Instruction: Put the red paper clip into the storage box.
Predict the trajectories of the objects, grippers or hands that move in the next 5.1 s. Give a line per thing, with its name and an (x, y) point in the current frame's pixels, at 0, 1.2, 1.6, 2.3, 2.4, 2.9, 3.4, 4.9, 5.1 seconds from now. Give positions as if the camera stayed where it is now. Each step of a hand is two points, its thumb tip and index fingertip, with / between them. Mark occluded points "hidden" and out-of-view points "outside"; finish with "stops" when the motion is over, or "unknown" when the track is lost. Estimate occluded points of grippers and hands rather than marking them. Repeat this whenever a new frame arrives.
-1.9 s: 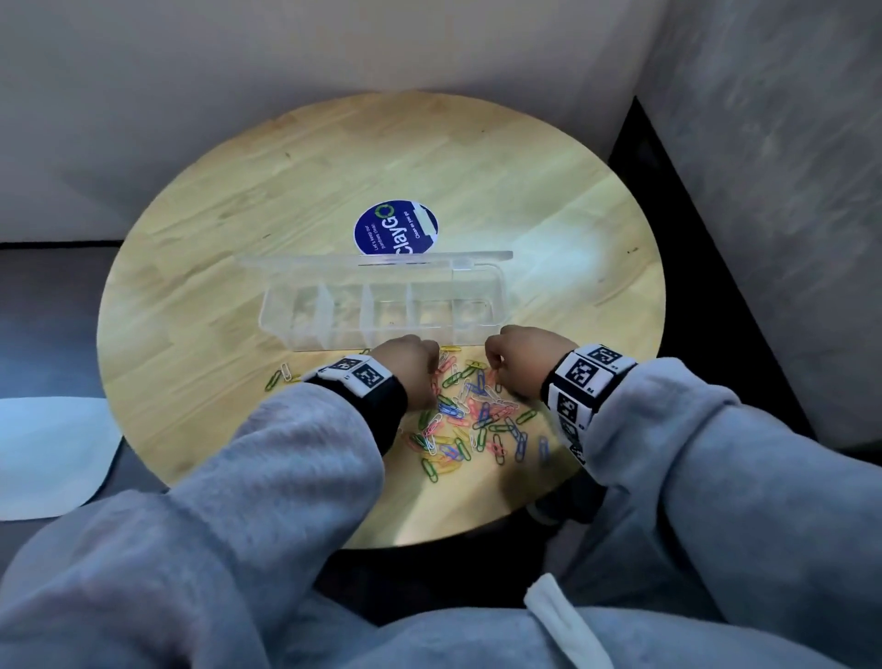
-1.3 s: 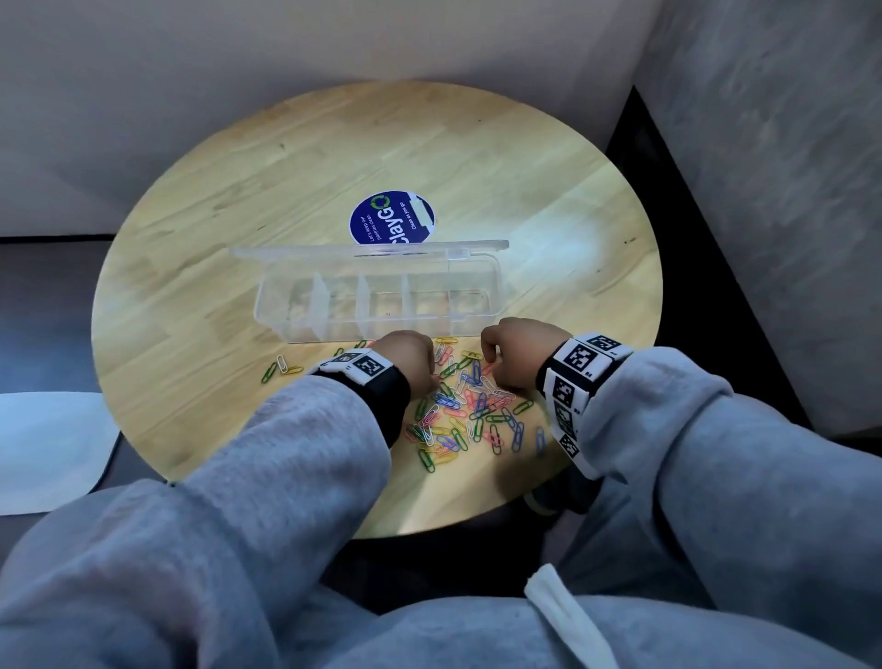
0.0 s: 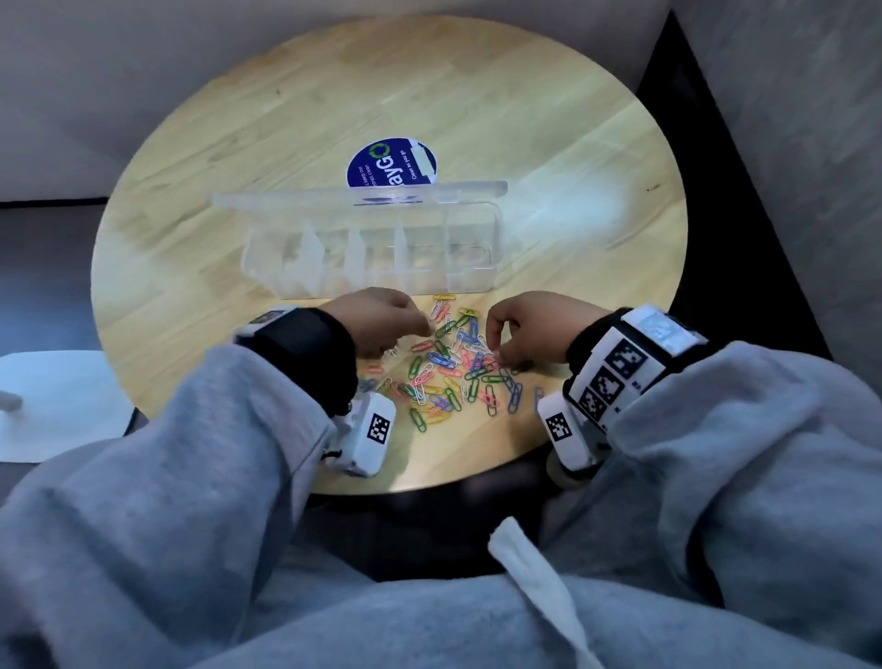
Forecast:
bunch of red paper clips: hidden hidden (410, 329) hidden hidden hidden hidden (378, 331) hidden
left hand: (429, 329)/(420, 332) (428, 354)/(418, 350) (415, 318)/(416, 305) (451, 377)/(458, 367) (450, 383)/(457, 373) (447, 367)/(448, 358) (453, 360)/(447, 352) (371, 318)/(367, 312) (394, 318)/(384, 315)
right hand: (501, 357)/(492, 352) (483, 354)/(486, 353) (488, 327)/(500, 331) (496, 292)/(503, 307) (481, 310)/(500, 314) (478, 353)/(473, 343) (476, 342)/(467, 352) (481, 406)/(495, 387) (488, 402)/(494, 397)

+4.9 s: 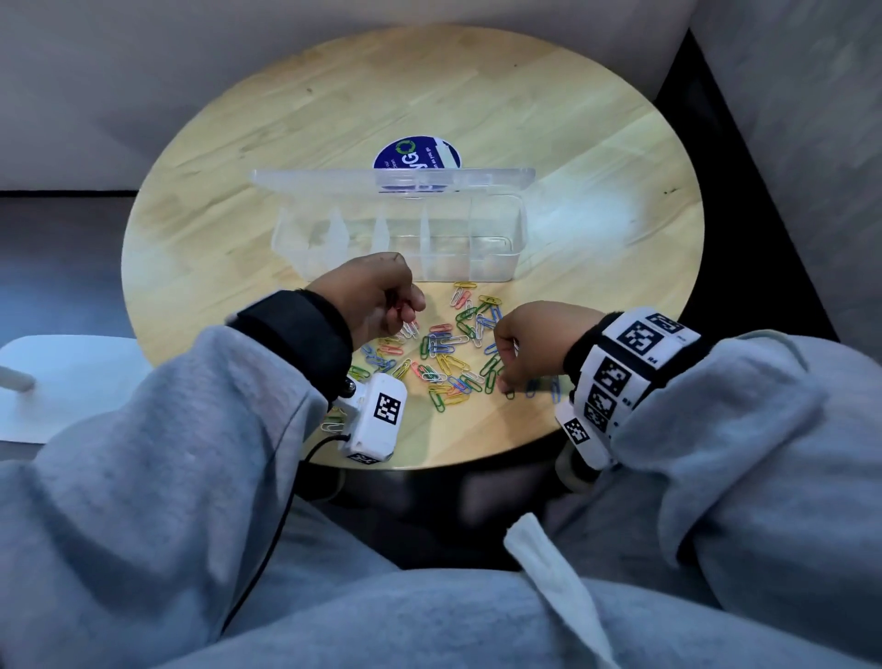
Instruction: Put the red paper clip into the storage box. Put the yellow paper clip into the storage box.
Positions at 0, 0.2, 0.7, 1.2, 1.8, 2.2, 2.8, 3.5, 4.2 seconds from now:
bunch of red paper clips: (404, 309) hidden hidden hidden (426, 258) (464, 233) (487, 244) stops
bunch of red paper clips: hidden hidden hidden (541, 282) (518, 230) (494, 242) stops
left hand: (398, 295)/(397, 285) (420, 297)/(412, 291) (449, 326)/(443, 321) (445, 328)/(437, 326) (450, 239)/(467, 228) (476, 212)/(491, 202) (458, 280)/(464, 282) (449, 359)/(470, 346) (454, 364)/(465, 349)
right hand: (500, 387)/(516, 368) (506, 385)/(513, 380) (515, 289)/(523, 281) (527, 270)/(512, 268) (538, 240)/(503, 204) (523, 232)/(501, 199) (494, 291)/(487, 296) (512, 322)/(504, 325) (516, 309)/(494, 319)

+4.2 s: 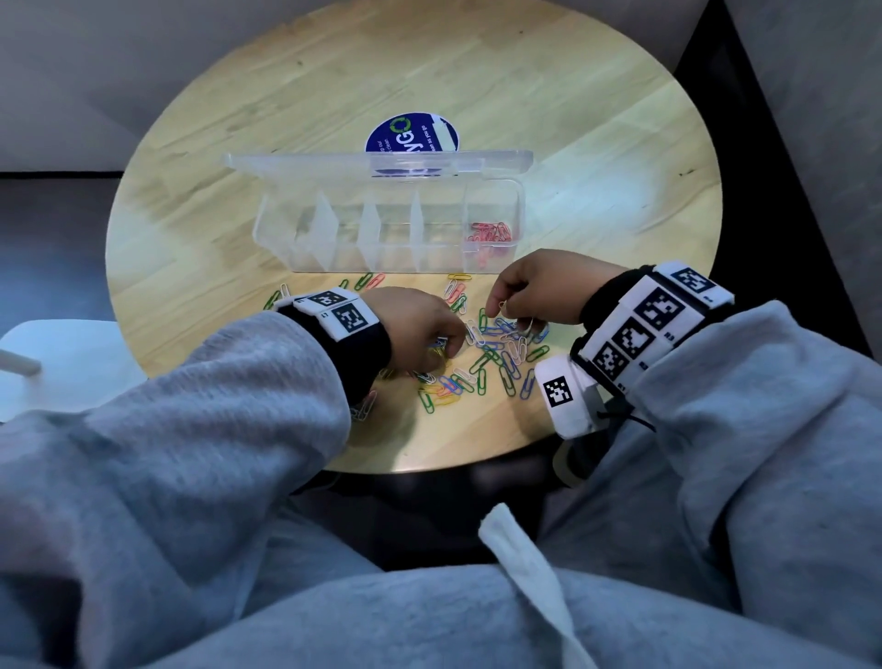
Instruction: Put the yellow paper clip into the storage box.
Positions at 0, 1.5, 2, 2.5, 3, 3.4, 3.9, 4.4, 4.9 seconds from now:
bunch of yellow paper clips: hidden (322, 305) hidden hidden hidden hidden (371, 318) hidden hidden
bunch of yellow paper clips: hidden hidden hidden hidden (467, 329) (488, 291) (495, 309) hidden hidden
left hand: (445, 362)/(458, 347) (322, 289)/(308, 289) (388, 350)/(389, 344) (385, 374)/(382, 364) (385, 354)/(395, 355) (402, 358)/(397, 355) (385, 303)/(382, 305) (357, 291)/(366, 277) (362, 336)/(375, 325)
right hand: (511, 305)/(488, 316) (447, 361)/(439, 350) (443, 412)/(426, 381) (443, 380)/(451, 379) (458, 320)/(464, 319) (487, 291)/(491, 298) (470, 293)/(472, 291) (473, 304)/(452, 270) (492, 303)/(484, 298)

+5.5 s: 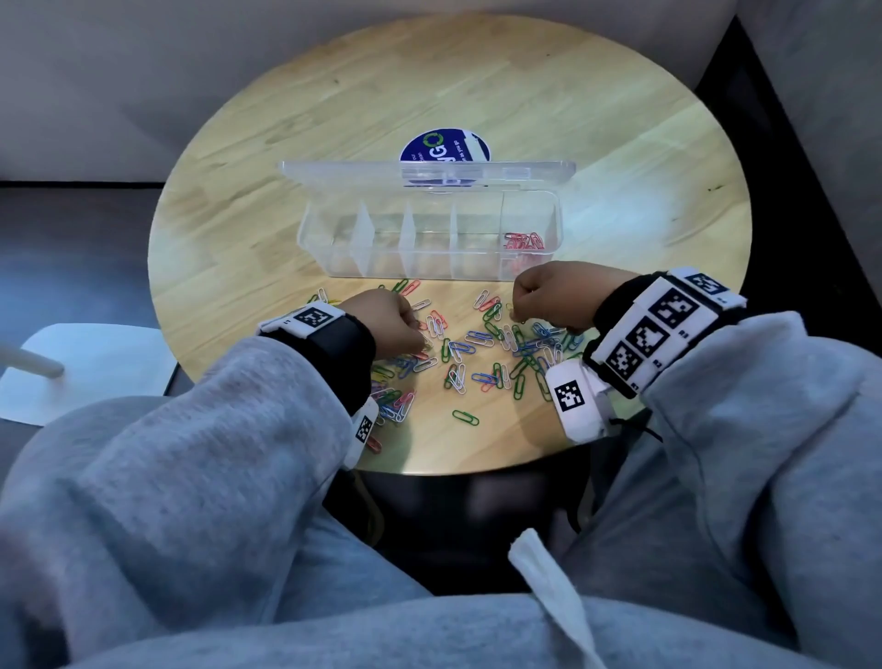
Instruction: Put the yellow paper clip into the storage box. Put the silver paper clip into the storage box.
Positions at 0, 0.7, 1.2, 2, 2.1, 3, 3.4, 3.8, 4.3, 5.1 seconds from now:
bunch of yellow paper clips: hidden (428, 308) (436, 247) (479, 242) stops
bunch of yellow paper clips: hidden (532, 301) (523, 236) (491, 241) stops
left hand: (417, 343)/(412, 342) (424, 320)/(418, 317) (436, 235)/(465, 224) (447, 245)/(470, 235) (443, 272)/(464, 266) (449, 333)/(431, 326) (453, 335)/(435, 331) (446, 337)/(442, 336) (445, 293)/(457, 280) (450, 369)/(467, 355)
right hand: (511, 317)/(528, 317) (508, 295)/(513, 285) (525, 224)/(510, 209) (523, 231)/(517, 221) (523, 242)/(518, 236) (501, 347)/(518, 331) (503, 340)/(509, 338) (515, 334)/(524, 339) (503, 315)/(513, 297) (520, 310)/(527, 316)

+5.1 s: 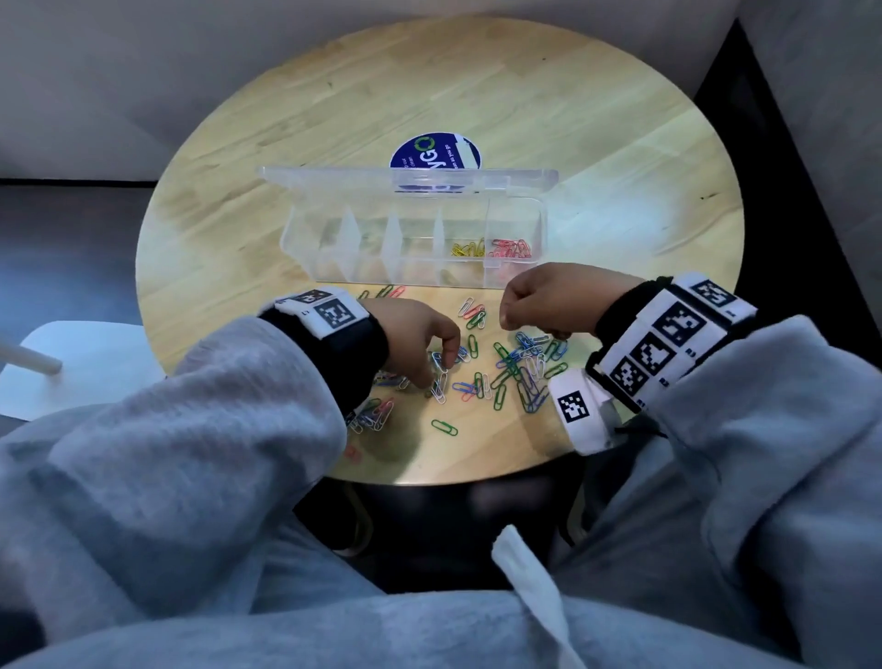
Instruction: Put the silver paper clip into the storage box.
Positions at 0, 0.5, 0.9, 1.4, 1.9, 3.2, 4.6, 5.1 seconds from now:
left hand: (429, 378)/(447, 363) (444, 387)/(449, 381) (448, 374)/(443, 369) (453, 293)/(449, 285) (455, 293)/(458, 285) (483, 395)/(487, 386) (450, 345)/(465, 344) (459, 354)/(471, 348)
right hand: (500, 319)/(507, 325) (543, 360)/(563, 349) (533, 370)/(554, 362) (541, 365)/(548, 363) (544, 362)/(540, 361) (546, 342)/(535, 331) (540, 346)/(541, 341) (530, 359)/(522, 352)

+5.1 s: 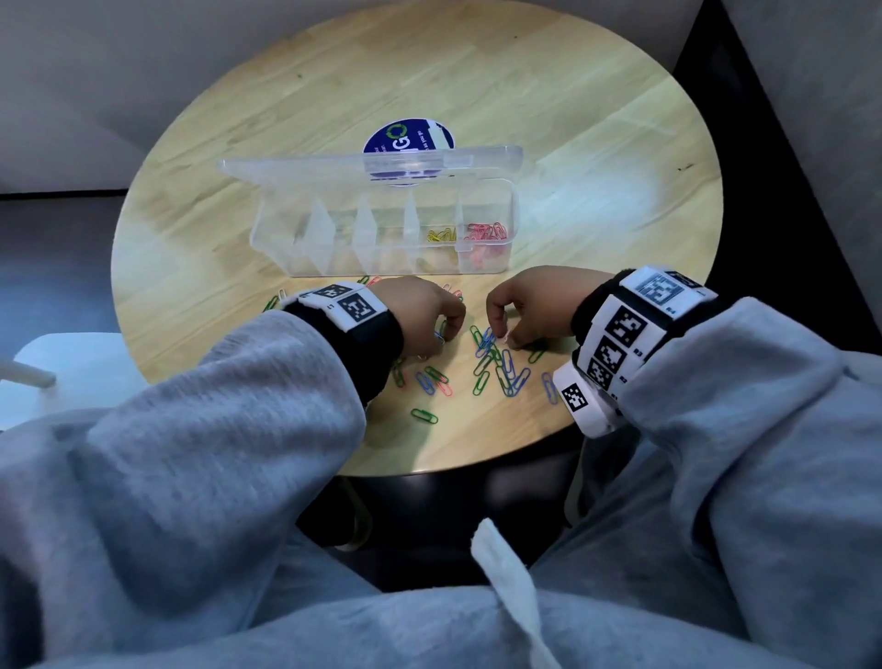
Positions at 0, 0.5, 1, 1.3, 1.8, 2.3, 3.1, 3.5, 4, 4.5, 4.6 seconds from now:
bunch of silver paper clips: hidden hidden hidden (401, 285) (398, 285) hidden hidden hidden (352, 300) (306, 265) (307, 261)
bunch of silver paper clips: hidden (521, 301) (529, 292) (531, 293) hidden hidden hidden hidden hidden (486, 300) (467, 280)
left hand: (437, 341)/(449, 335) (432, 341)/(439, 331) (454, 314)/(446, 311) (428, 275)/(427, 274) (403, 269)/(411, 266) (407, 334)/(418, 327) (404, 341)/(403, 339) (415, 332)/(406, 328) (380, 283)/(380, 272) (309, 234)/(331, 234) (298, 211)/(328, 225)
right hand: (509, 342)/(499, 336) (505, 301)/(510, 302) (509, 287)/(512, 292) (516, 283)/(516, 283) (481, 311)/(474, 306) (495, 308)/(466, 314) (488, 312)/(466, 306) (490, 310)/(472, 313) (483, 304)/(487, 307) (482, 281)/(456, 280) (468, 254)/(435, 258)

